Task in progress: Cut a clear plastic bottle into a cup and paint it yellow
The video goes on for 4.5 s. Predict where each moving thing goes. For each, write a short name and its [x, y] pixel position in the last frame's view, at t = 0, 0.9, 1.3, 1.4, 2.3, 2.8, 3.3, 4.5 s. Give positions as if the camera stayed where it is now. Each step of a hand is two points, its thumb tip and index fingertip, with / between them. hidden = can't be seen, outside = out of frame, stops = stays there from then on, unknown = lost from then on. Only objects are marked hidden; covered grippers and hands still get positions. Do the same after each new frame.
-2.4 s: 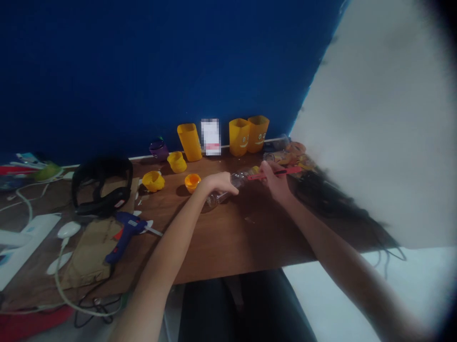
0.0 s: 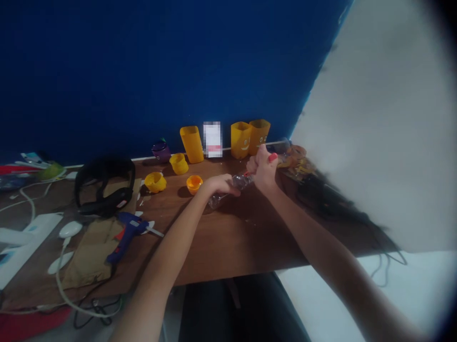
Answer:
clear plastic bottle: [231, 189] [230, 188] [231, 189] [231, 188] [231, 188] [228, 188] [232, 181] [234, 179]
red utility knife: [264, 164] [265, 170] [268, 173] [269, 173] [272, 177] [266, 180] [262, 176] [259, 180]
left hand: [238, 196]/[232, 193] [238, 197]/[234, 193] [238, 198]/[233, 193] [238, 198]/[233, 193] [238, 197]/[230, 194] [239, 191]/[231, 186] [239, 186]/[230, 173] [233, 192]/[229, 173]
right hand: [270, 145]/[263, 164] [267, 151]/[263, 169] [269, 155]/[266, 174] [271, 156]/[267, 175] [272, 161]/[271, 181] [269, 165]/[267, 172] [263, 177]/[269, 181] [264, 182]/[258, 180]

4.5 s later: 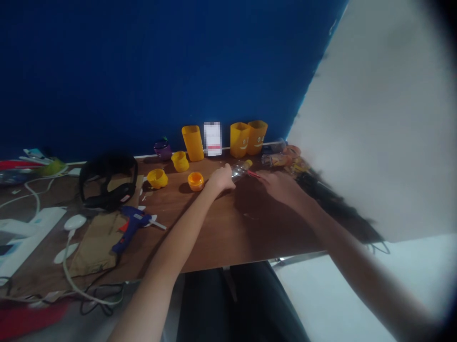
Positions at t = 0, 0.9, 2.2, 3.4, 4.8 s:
red utility knife: [256, 177] [252, 184] [244, 183] [253, 171] [251, 166]
left hand: [232, 189]/[228, 171] [232, 182]/[225, 171] [233, 185]/[226, 171] [239, 187]/[240, 165] [234, 182]/[230, 166]
right hand: [261, 178]/[256, 176] [256, 189]/[250, 178] [251, 190]/[244, 179] [256, 165]/[254, 163] [259, 168]/[254, 170]

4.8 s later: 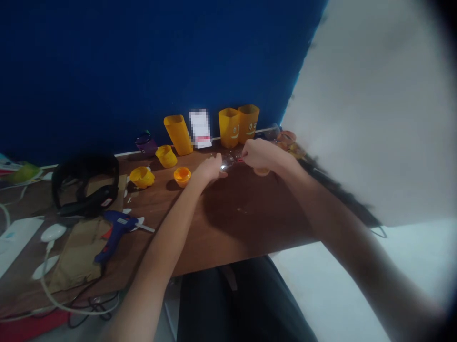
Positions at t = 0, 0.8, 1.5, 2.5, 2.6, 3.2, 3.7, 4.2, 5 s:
clear plastic bottle: [223, 167] [221, 167] [223, 158] [220, 162] [217, 160] [220, 158] [222, 159] [232, 164] [232, 166]
red utility knife: [242, 157] [239, 175] [257, 158] [278, 125] [252, 143] [244, 161] [244, 162] [256, 152] [248, 159]
clear bottle top with yellow cap: hidden [264, 163] hidden [266, 147] hidden hidden hidden hidden hidden
left hand: [226, 175]/[221, 158] [228, 175]/[219, 161] [233, 157]/[226, 145] [229, 165]/[212, 151] [226, 164]/[209, 150] [221, 167]/[207, 151] [221, 166]/[210, 152] [226, 166]/[224, 155] [226, 169]/[229, 156]
right hand: [251, 159]/[246, 161] [245, 183]/[240, 172] [260, 166]/[259, 159] [274, 129]/[278, 121] [252, 146]/[254, 140] [245, 162]/[242, 159] [246, 164]/[242, 164] [245, 159]/[243, 159] [243, 165]/[244, 173]

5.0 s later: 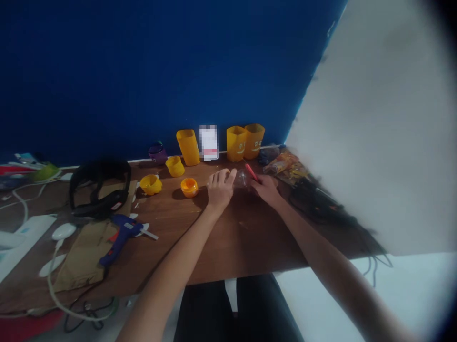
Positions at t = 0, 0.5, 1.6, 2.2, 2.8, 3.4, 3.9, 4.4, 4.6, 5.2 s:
clear plastic bottle: [236, 180] [235, 178] [224, 192] [226, 173] [231, 174] [233, 175] stops
left hand: [230, 182]/[234, 170] [230, 186]/[232, 170] [225, 194]/[232, 183] [235, 180]/[222, 168] [234, 183]/[223, 169] [233, 185]/[225, 171] [234, 186]/[226, 172] [237, 189]/[229, 172] [238, 187]/[229, 170] [234, 188]/[229, 169]

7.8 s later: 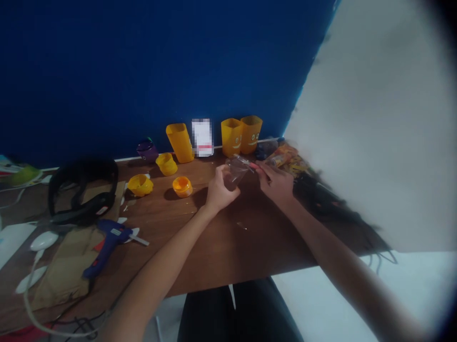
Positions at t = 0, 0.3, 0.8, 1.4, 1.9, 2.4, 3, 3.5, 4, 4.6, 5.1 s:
red utility knife: [256, 167] [256, 169] [252, 170] [253, 170] [267, 167] [261, 176] [262, 173] [260, 173] [253, 186] [255, 183] [259, 181]
left hand: [237, 188]/[229, 168] [238, 190]/[231, 170] [234, 183]/[226, 170] [235, 187]/[229, 173] [238, 187]/[229, 170] [235, 180]/[225, 167] [238, 183]/[229, 168] [234, 179]/[220, 166] [231, 180]/[222, 165] [235, 181]/[224, 166] [244, 191]/[236, 169]
right hand: [259, 171]/[257, 163] [258, 172]/[253, 165] [255, 174]/[250, 166] [257, 170]/[254, 164] [265, 167]/[260, 162] [252, 177]/[250, 179] [253, 174]/[251, 176] [253, 173]/[250, 178] [245, 186]/[238, 169] [249, 183]/[243, 174] [256, 181]/[250, 175]

